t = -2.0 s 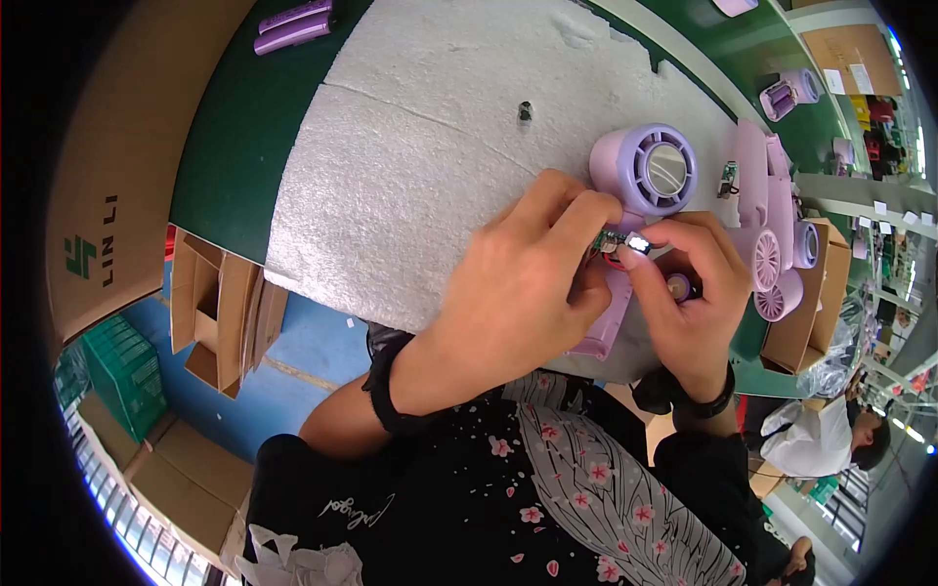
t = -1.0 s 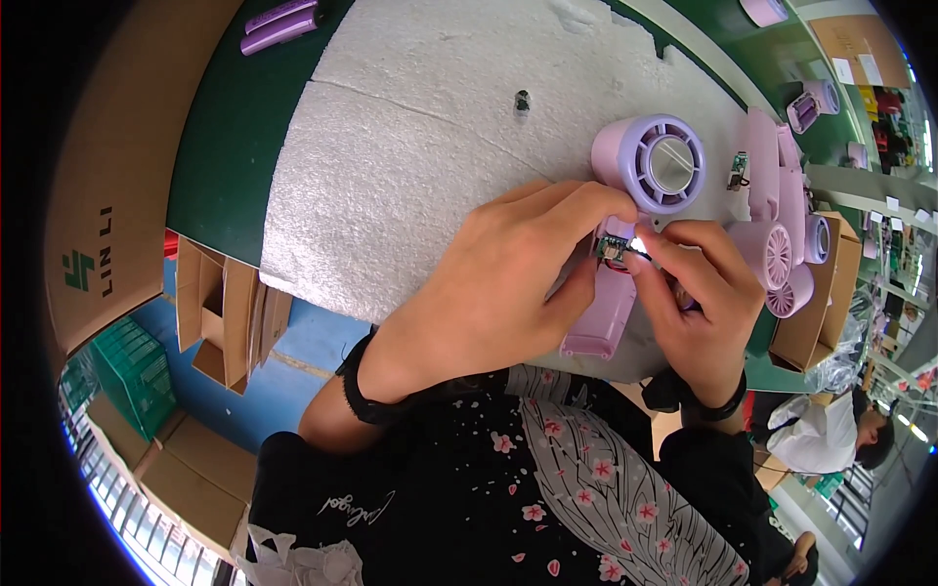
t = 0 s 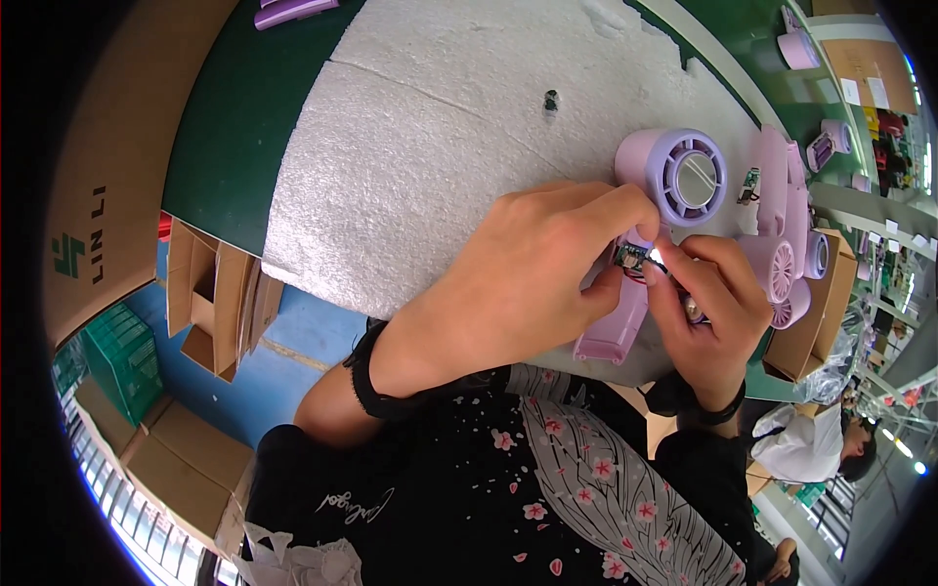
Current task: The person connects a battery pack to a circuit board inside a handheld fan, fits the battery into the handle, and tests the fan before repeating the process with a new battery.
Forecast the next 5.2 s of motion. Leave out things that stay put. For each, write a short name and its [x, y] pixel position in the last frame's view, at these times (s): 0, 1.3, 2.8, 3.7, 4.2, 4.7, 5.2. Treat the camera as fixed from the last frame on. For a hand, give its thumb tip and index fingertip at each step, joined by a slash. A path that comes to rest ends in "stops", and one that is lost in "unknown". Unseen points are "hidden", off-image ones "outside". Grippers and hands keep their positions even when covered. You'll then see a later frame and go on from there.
pink handheld fan with lilac head: [648, 227] [612, 223] [628, 228] [617, 219] [617, 216] [623, 221] [632, 225]
purple battery pack: [695, 308] [647, 295] [658, 298] [651, 317] [653, 361] [640, 369] [608, 340]
left hand: [609, 266]/[645, 229] [582, 270]/[624, 244] [589, 266]/[636, 249] [584, 259]/[631, 236] [592, 274]/[632, 241] [592, 278]/[635, 241] [602, 273]/[647, 244]
right hand: [652, 267]/[662, 243] [650, 324]/[660, 303] [683, 318]/[691, 312] [638, 341]/[645, 271] [641, 432]/[640, 281] [625, 414]/[631, 314] [596, 372]/[613, 289]

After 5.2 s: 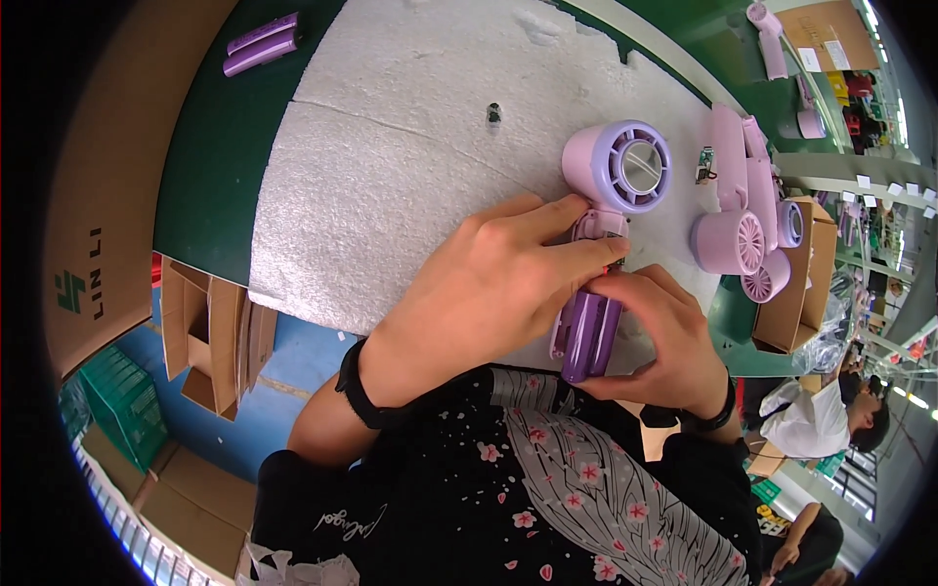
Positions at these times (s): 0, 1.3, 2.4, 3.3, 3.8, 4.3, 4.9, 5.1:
pink handheld fan with lilac head: [602, 223] [611, 227] [587, 229] outside stops
purple battery pack: [589, 335] [594, 312] [565, 317] outside stops
pink handheld fan with lilac head: [730, 201] [730, 201] [730, 201] [730, 201] [691, 165] [631, 243] [574, 191] [592, 183]
purple battery pack: [261, 45] [261, 45] [261, 45] [261, 45] [221, 65] [194, 120] [515, 204] [527, 216]
left hand: [576, 272]/[615, 239] [579, 306]/[624, 246] [559, 300]/[592, 240] [425, 190]/[435, 140] [223, 83]/[232, 35] [161, 105]/[183, 41] [483, 193]/[484, 132] [511, 216]/[500, 137]
right hand: [585, 369]/[588, 286] [594, 365]/[619, 304] [561, 353]/[575, 283] [529, 208]/[510, 126] [631, 224]/[667, 173] [625, 254]/[595, 169] [573, 172]/[598, 103] [614, 179]/[646, 117]

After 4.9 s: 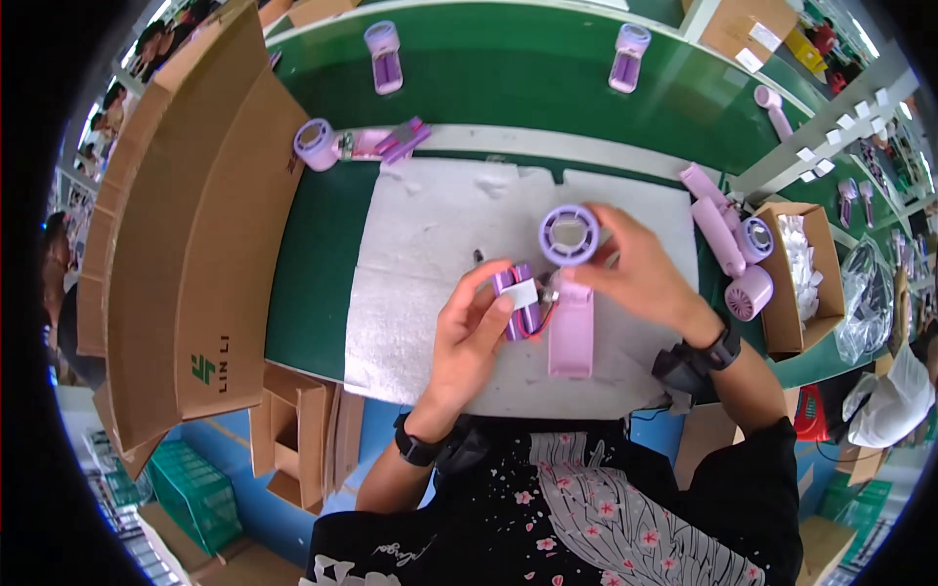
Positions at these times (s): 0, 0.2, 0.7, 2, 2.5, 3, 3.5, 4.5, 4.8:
pink handheld fan with lilac head: [572, 283] [583, 273] [580, 271] [580, 271] [580, 271] [579, 280] [580, 282] [574, 302] [575, 303]
purple battery pack: [517, 300] [521, 306] [536, 329] [579, 305] [667, 296] [609, 316] [607, 315] [620, 303] [613, 304]
left hand: [505, 299]/[500, 257] [523, 310]/[508, 258] [575, 359]/[552, 305] [552, 338]/[567, 305] [563, 313]/[569, 273] [561, 336]/[565, 304] [546, 330]/[571, 305] [559, 353]/[562, 338] [569, 353]/[565, 337]
right hand: [570, 269]/[577, 209] [602, 264]/[613, 207] [589, 318]/[582, 300] [643, 269]/[633, 262] [681, 230]/[671, 235] [582, 322]/[578, 304] [588, 324]/[586, 312] [592, 329]/[576, 306] [588, 327]/[574, 302]

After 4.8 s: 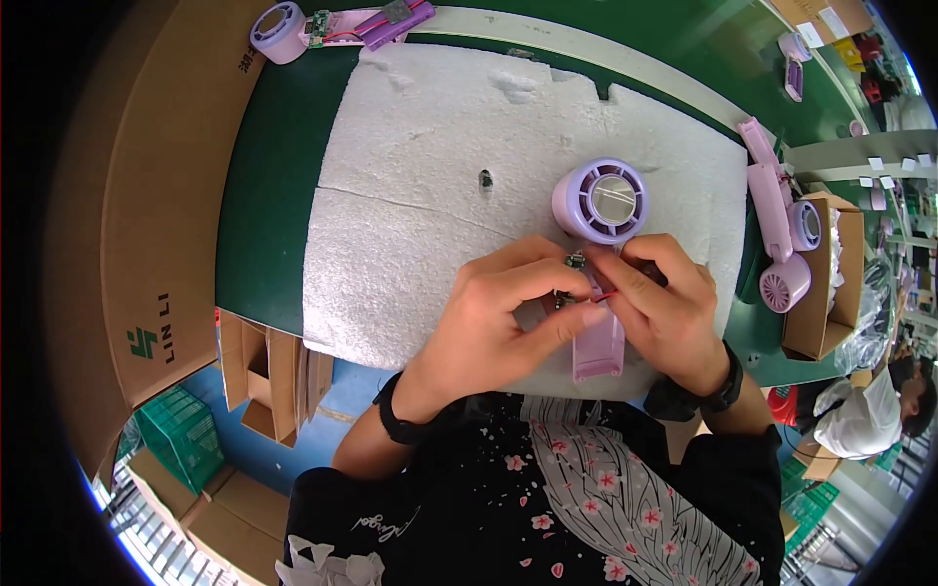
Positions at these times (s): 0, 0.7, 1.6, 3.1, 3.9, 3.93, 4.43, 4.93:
purple battery pack: [649, 272] [656, 275] [663, 293] [649, 295] [665, 296] [664, 295] [666, 304] [667, 308]
left hand: [579, 316]/[579, 298] [569, 313]/[589, 271] [572, 315]/[583, 266] [568, 295]/[593, 264] [567, 297]/[594, 264] [569, 300]/[597, 261] [570, 296]/[607, 251] [576, 294]/[610, 251]
right hand: [603, 282]/[595, 254] [604, 307]/[599, 290] [610, 306]/[608, 293] [607, 292]/[600, 244] [619, 290]/[619, 258] [619, 289]/[620, 259] [619, 294]/[623, 272] [625, 291]/[628, 266]

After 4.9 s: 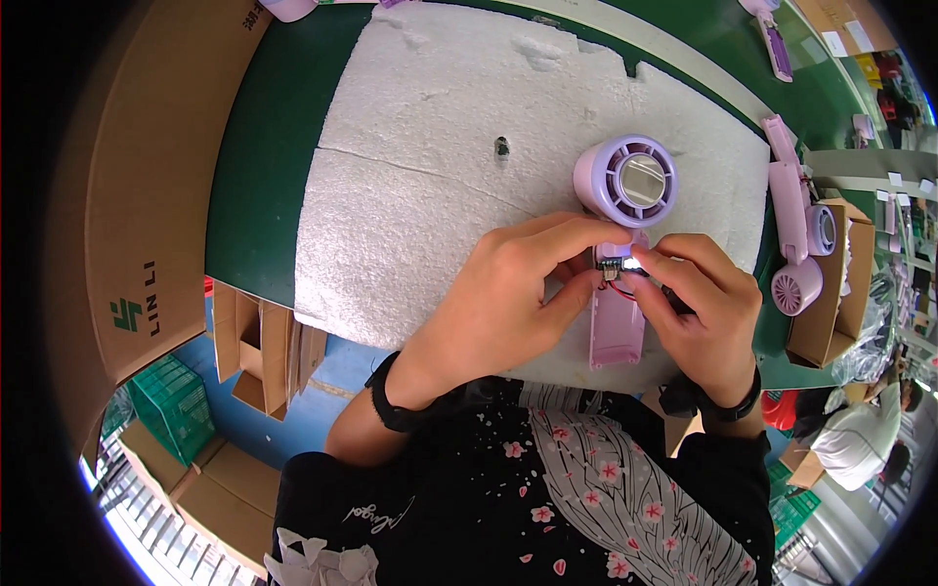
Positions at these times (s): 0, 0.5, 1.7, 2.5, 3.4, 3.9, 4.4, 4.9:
pink handheld fan with lilac head: [620, 242] [623, 245] [619, 239] [586, 227] [587, 216] [590, 223] [601, 225] [605, 226]
purple battery pack: [677, 300] hidden [663, 283] [634, 270] [641, 298] [646, 357] [614, 346] [609, 322]
left hand: [582, 278]/[622, 235] [589, 276]/[623, 237] [592, 285]/[625, 255] [561, 269]/[593, 240] [556, 256]/[594, 223] [567, 280]/[599, 233] [584, 277]/[611, 236] [586, 271]/[619, 237]
right hand: [634, 279]/[639, 253] [640, 280]/[639, 256] [683, 314]/[689, 301] [656, 301]/[662, 287] [633, 319]/[623, 239] [646, 430]/[612, 297] [611, 391]/[613, 299] [611, 372]/[619, 307]

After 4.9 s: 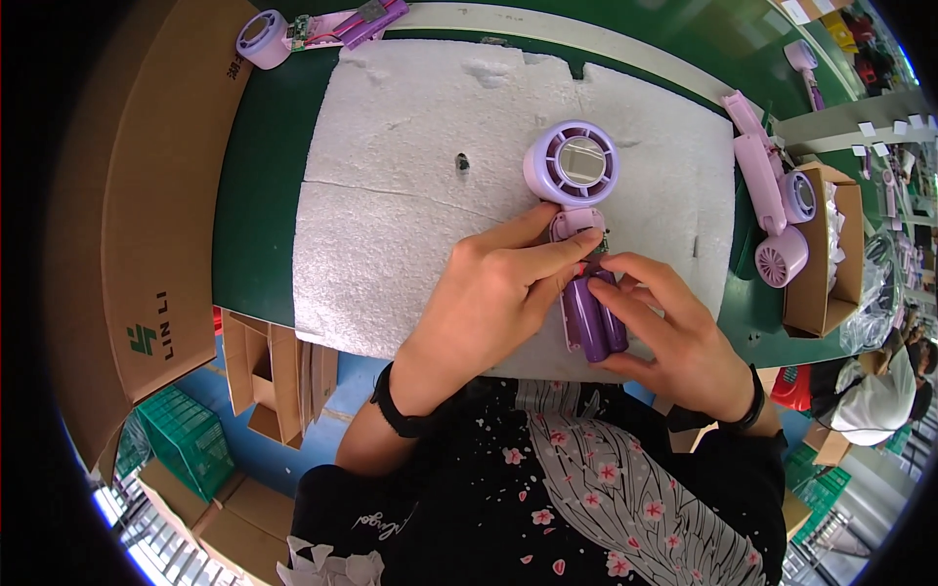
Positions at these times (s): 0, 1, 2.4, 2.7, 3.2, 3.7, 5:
pink handheld fan with lilac head: [577, 223] [581, 221] [582, 207] [582, 208] [587, 212] [589, 215] [604, 151]
purple battery pack: [595, 315] [590, 301] [590, 288] [591, 291] [592, 293] [593, 291] [605, 222]
left hand: [566, 268]/[592, 232] [574, 315]/[594, 231] [580, 301]/[599, 219] [581, 301]/[597, 219] [584, 302]/[602, 222] [588, 302]/[603, 222] [571, 283]/[576, 195]
right hand: [605, 365]/[601, 299] [592, 347]/[608, 301] [603, 332]/[621, 307] [607, 331]/[629, 313] [599, 341]/[617, 293] [621, 322]/[614, 266] [615, 263]/[621, 185]

